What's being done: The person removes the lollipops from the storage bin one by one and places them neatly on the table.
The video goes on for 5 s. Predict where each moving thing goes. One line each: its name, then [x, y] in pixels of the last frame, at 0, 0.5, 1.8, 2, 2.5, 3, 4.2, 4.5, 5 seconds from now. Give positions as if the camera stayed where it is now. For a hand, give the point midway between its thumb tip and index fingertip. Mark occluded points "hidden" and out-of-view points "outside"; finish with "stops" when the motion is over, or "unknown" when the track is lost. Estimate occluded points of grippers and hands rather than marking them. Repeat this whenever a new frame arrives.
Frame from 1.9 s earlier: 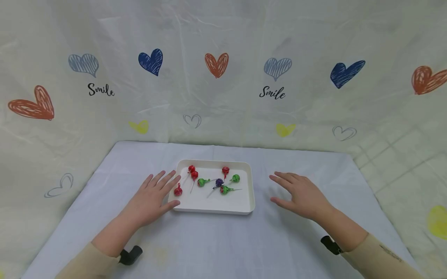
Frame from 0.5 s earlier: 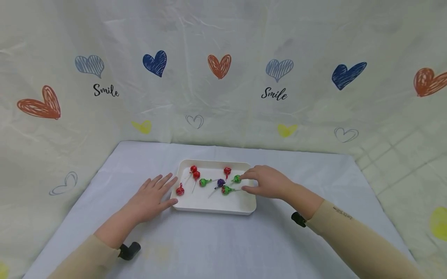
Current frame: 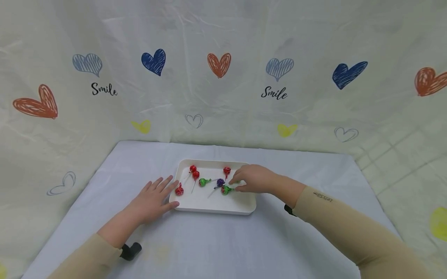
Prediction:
green lollipop: [227, 190] [227, 190] [226, 193] [227, 195] [229, 195] [233, 186] [264, 175] [264, 179] [261, 185]
right hand: [240, 189] [234, 192] [230, 197] [231, 198] [232, 197] [237, 186] [269, 175] [270, 179] [266, 184]

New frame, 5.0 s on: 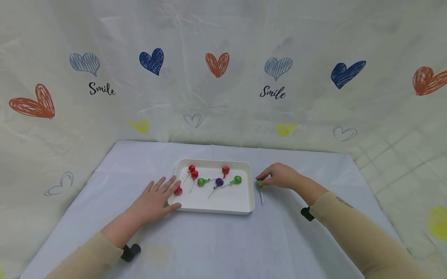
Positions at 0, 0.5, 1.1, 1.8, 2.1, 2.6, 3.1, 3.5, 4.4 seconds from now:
right hand: [264, 184] [264, 185] [265, 184] [260, 174] [256, 173] [244, 178] [241, 182] stops

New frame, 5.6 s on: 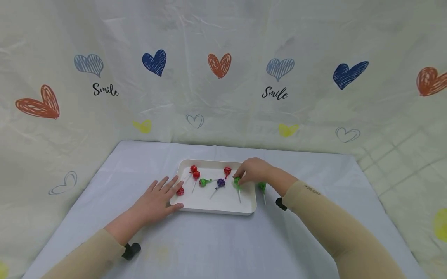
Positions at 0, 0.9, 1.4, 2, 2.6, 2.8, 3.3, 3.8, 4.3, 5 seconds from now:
green lollipop: [237, 183] [262, 175] [274, 182] [271, 186] stops
right hand: [241, 183] [268, 176] [279, 182] [277, 186] [276, 182] [275, 180] [267, 175] [244, 175] [229, 182] [226, 185]

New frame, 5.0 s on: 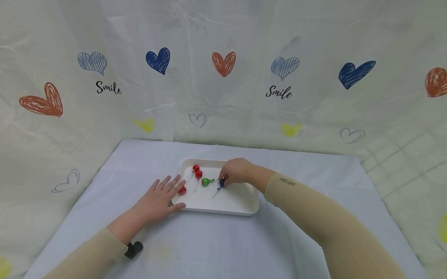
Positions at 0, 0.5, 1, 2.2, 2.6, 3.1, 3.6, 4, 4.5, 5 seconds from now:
purple lollipop: [222, 184] [224, 188] [225, 190] [226, 188] [227, 182] [241, 174] [267, 179] [284, 181] [283, 185] [281, 186]
right hand: [228, 185] [229, 191] [230, 189] [230, 190] [232, 183] [246, 175] [273, 179] [290, 182] [288, 186] [286, 186]

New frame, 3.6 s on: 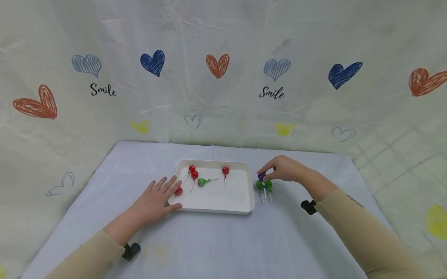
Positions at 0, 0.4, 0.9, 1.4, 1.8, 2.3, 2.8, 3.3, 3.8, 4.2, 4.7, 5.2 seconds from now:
purple lollipop: [262, 177] [278, 179] [277, 184] stops
red lollipop: [226, 170] [226, 170] [226, 170] [226, 170] [226, 170] [226, 170] [226, 170] [226, 170] [226, 170] [225, 171] [226, 175] [228, 180]
right hand: [267, 178] [284, 180] [282, 184] [280, 185] [280, 184] [279, 176] [266, 170] [243, 167] [232, 172] [230, 173] [232, 177] [234, 180]

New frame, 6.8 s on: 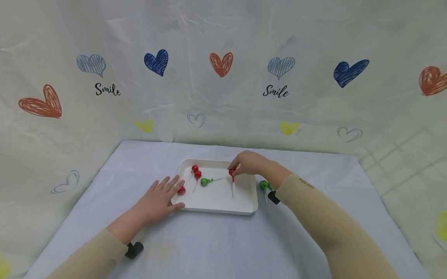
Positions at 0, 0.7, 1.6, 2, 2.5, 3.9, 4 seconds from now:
red lollipop: [232, 173] [264, 172] [290, 185] [288, 185] [288, 185] [288, 185] hidden
right hand: [236, 174] [269, 173] [295, 187] [293, 186] [292, 183] [253, 172] [246, 171]

